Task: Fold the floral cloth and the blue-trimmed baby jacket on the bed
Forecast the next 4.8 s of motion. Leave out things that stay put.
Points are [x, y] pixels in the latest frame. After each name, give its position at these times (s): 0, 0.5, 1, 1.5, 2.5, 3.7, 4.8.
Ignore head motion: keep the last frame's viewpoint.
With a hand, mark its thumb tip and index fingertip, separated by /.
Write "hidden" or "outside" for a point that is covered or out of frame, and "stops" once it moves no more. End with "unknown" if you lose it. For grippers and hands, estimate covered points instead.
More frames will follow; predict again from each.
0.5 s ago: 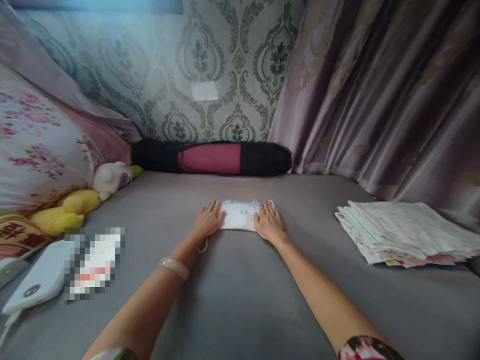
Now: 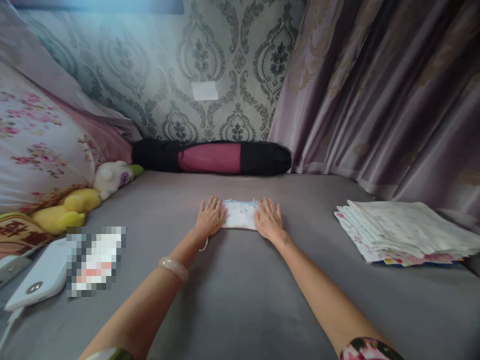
left hand: [226, 211]/[223, 202] [238, 216]/[239, 206] [235, 214]/[232, 206] [230, 213]/[229, 205] [217, 209]/[216, 202] [201, 207]/[203, 200] [205, 209]/[207, 201]

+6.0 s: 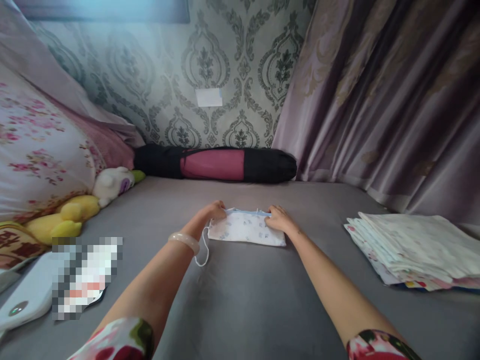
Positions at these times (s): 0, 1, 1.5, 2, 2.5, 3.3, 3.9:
white blue-trimmed baby jacket: [247, 227] [248, 207] [246, 228] [246, 240] stops
left hand: [223, 217]/[226, 213] [217, 199]/[220, 195] [208, 228]/[218, 225] [199, 252]/[217, 249] [240, 233]/[244, 221] [242, 235]/[241, 223] [240, 236]/[237, 224]
right hand: [269, 218]/[267, 213] [280, 203]/[270, 198] [284, 234]/[271, 231] [288, 259]/[269, 255] [250, 235]/[247, 221] [250, 236]/[249, 222] [249, 237]/[250, 224]

